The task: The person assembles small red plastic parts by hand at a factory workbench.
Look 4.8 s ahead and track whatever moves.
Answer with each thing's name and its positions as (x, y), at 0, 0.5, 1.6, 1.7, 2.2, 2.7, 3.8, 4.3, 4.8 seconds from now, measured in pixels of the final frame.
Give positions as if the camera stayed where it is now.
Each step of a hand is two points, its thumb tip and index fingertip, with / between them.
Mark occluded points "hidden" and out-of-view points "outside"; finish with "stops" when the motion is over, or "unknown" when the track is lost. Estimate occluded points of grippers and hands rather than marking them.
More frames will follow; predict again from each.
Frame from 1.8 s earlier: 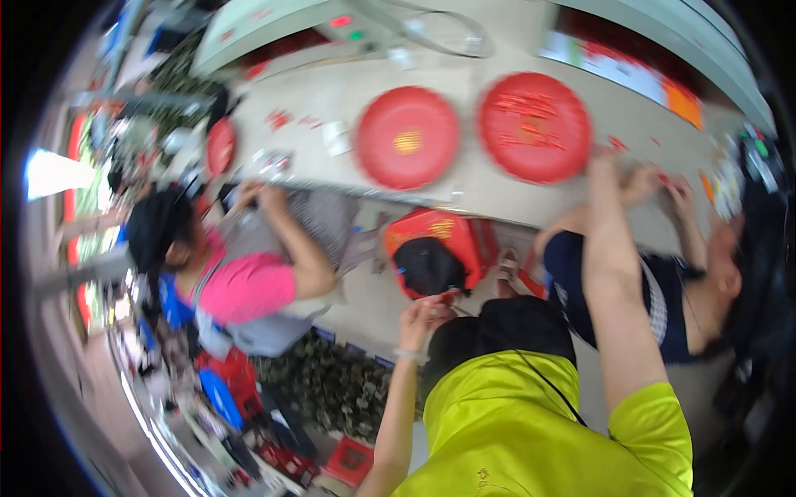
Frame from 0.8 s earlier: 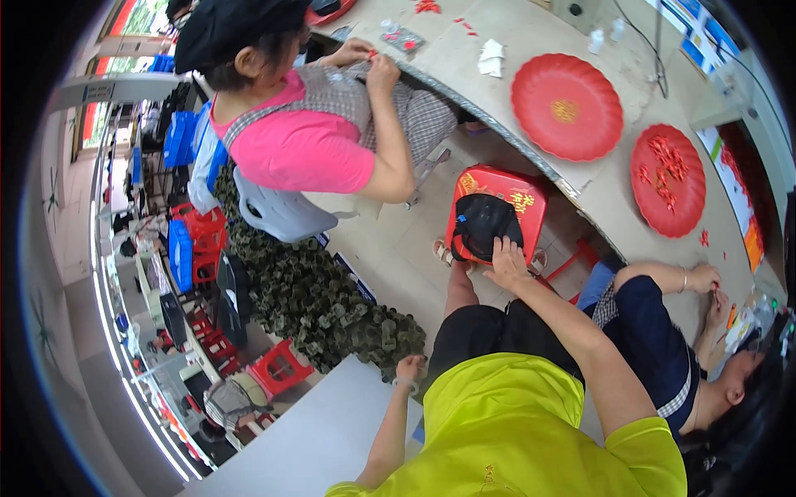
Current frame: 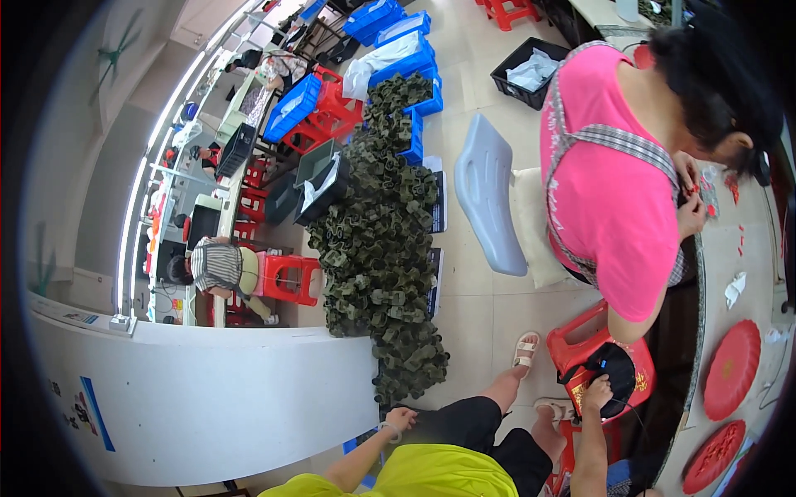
black waist bag: (609, 376) (607, 374) (460, 469) (446, 486) outside outside (223, 469) (209, 446) (201, 437)
left hand: (414, 416)/(417, 418) (425, 467)/(429, 468) outside outside outside outside outside/(287, 496) (280, 489)/(281, 489) (231, 457)/(234, 455)
right hand: (602, 380)/(603, 380) (600, 380)/(604, 381) (487, 468)/(487, 462) (473, 485)/(472, 478) outside outside (241, 465)/(240, 463) (225, 434)/(226, 434) (227, 440)/(227, 437)

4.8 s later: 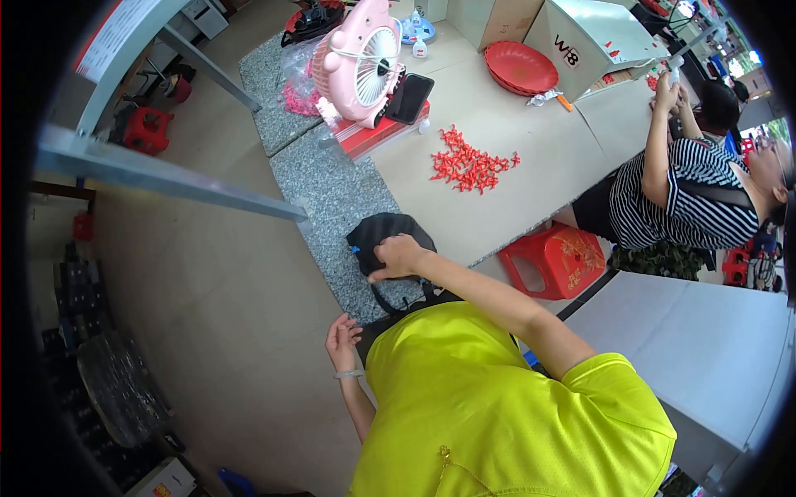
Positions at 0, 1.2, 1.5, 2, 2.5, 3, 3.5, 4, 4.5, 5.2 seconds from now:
handful of small red plastic parts: hidden (469, 176) (476, 175) (449, 199) (418, 222) (417, 235) (411, 255) (425, 255) (419, 249) (416, 249)
small red plastic figure: hidden hidden hidden hidden hidden (449, 199) (467, 223) (458, 226) (448, 232) (445, 232)
left hand: (338, 324)/(343, 316) (375, 279)/(382, 270) (378, 270)/(386, 262) (423, 180)/(442, 171) (412, 203)/(426, 191) (408, 217)/(418, 204) (398, 225)/(411, 241) (436, 235)/(444, 235) (434, 233)/(441, 238) unknown
right hand: (383, 265)/(390, 253) (459, 193)/(468, 177) (469, 183)/(475, 180) (449, 194)/(455, 189) (431, 212)/(428, 201) (448, 204)/(447, 192) (483, 210)/(470, 203) (473, 216)/(465, 206) (463, 226)/(462, 211) (463, 221)/(467, 202)

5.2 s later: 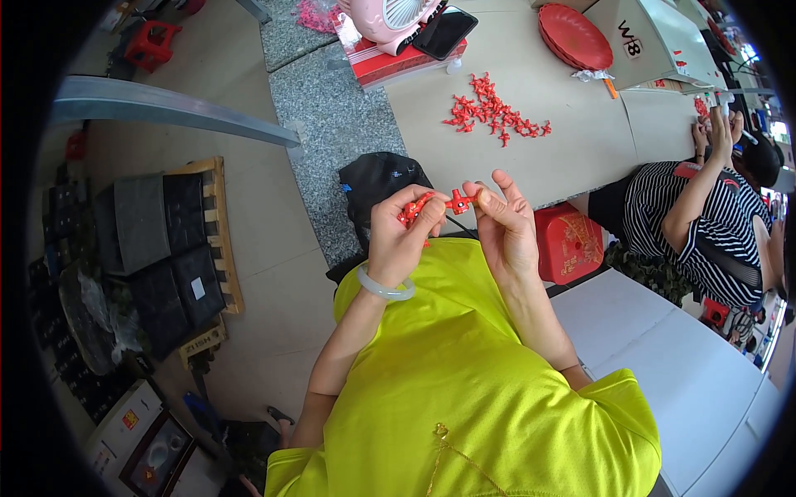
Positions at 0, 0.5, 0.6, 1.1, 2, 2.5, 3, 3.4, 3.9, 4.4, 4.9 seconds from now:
handful of small red plastic parts: (419, 215) (416, 215) (418, 217) (422, 229) (421, 216) (423, 223) (422, 228) (417, 220) (417, 231) stops
small red plastic figure: (459, 203) (457, 204) (458, 204) (453, 200) (498, 205) (492, 196) (488, 191) (498, 203) stops
small red plastic figure: hidden hidden hidden hidden hidden (443, 197) (452, 218) (446, 195) (447, 203) stops
right hand: (486, 195)/(493, 171) (486, 197)/(492, 173) (486, 196)/(492, 172) (477, 189)/(478, 169) (515, 175)/(504, 159) (455, 194)/(447, 187) (458, 191)/(452, 184) (460, 199)/(461, 190) (467, 200)/(463, 195) stops

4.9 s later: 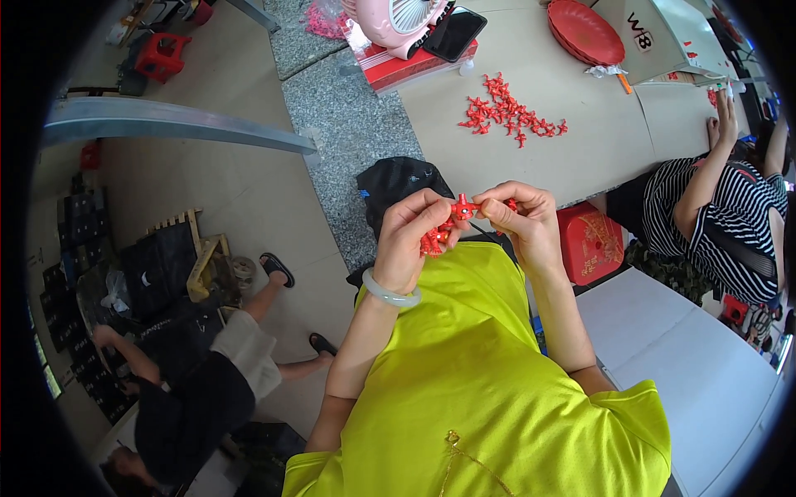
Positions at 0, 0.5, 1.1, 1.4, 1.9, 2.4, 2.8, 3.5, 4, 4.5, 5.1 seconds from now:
handful of small red plastic parts: (434, 237) (450, 226) hidden hidden hidden hidden hidden hidden hidden hidden hidden
left hand: (442, 202)/(450, 218) (443, 196)/(452, 206) (400, 202)/(415, 201) (399, 212)/(396, 215) (406, 212)/(421, 205) (406, 218)/(423, 212) (403, 216)/(419, 209) (399, 215)/(416, 209) (402, 218)/(422, 212) (404, 221)/(423, 213) (404, 219)/(423, 220)
right hand: (484, 204)/(479, 198) (483, 203)/(477, 200) (419, 227)/(422, 226) (417, 230)/(422, 229) (418, 233)/(422, 230) (418, 235)/(422, 232) (417, 232)/(422, 229) (416, 235)/(421, 231) stops

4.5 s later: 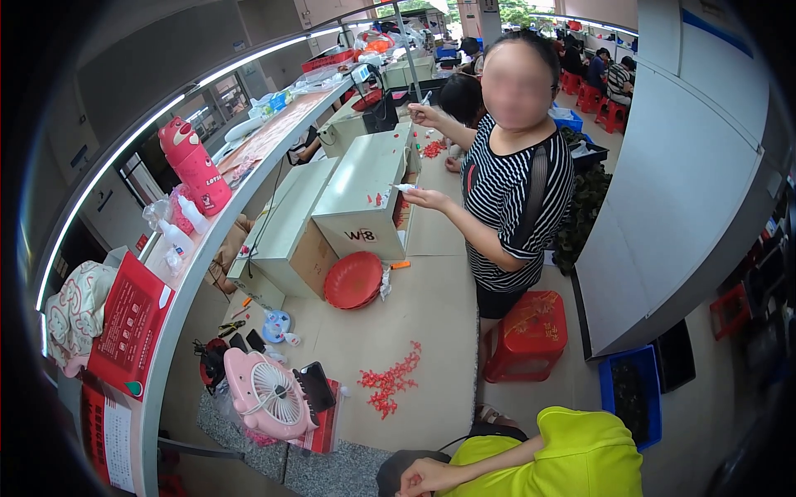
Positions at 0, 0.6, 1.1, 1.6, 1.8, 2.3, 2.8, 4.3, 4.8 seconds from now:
handful of small red plastic parts: hidden hidden (408, 491) (396, 496) (381, 467) (370, 475) (367, 490) (377, 486) (379, 487)
left hand: (402, 494)/(409, 481) (401, 494)/(411, 484) (393, 481)/(403, 481) (377, 485)/(387, 488) (362, 462)/(370, 463) (350, 474)/(356, 471) (346, 491)/(347, 481) (356, 489)/(353, 475) (358, 490)/(355, 476)
right hand: (405, 496)/(409, 494) (406, 496)/(408, 494) (609, 219)/(628, 197) (430, 400)/(422, 397) (403, 457)/(387, 443) (400, 474)/(385, 464) (409, 434)/(404, 439) stops

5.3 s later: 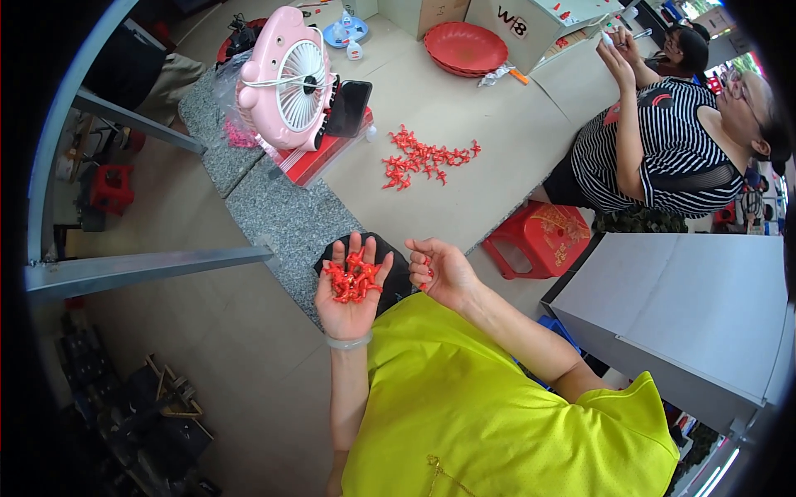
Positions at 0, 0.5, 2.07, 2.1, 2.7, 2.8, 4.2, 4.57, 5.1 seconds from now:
handful of small red plastic parts: (352, 278) (403, 261) hidden hidden hidden hidden hidden hidden hidden
left hand: (326, 263)/(337, 245) (419, 256)/(415, 241) (339, 317)/(342, 312) (338, 319)/(341, 313) (340, 339)/(345, 333) (334, 343)/(339, 338) (329, 383)/(329, 381) (288, 354)/(287, 356) (329, 331)/(324, 324)
right hand: (420, 244)/(409, 245) (411, 228)/(385, 234) (377, 312)/(381, 294) (378, 313)/(383, 295) (377, 308)/(382, 295) (374, 305)/(380, 294) (482, 239)/(482, 241) (421, 247)/(418, 245) (474, 259)/(471, 257)

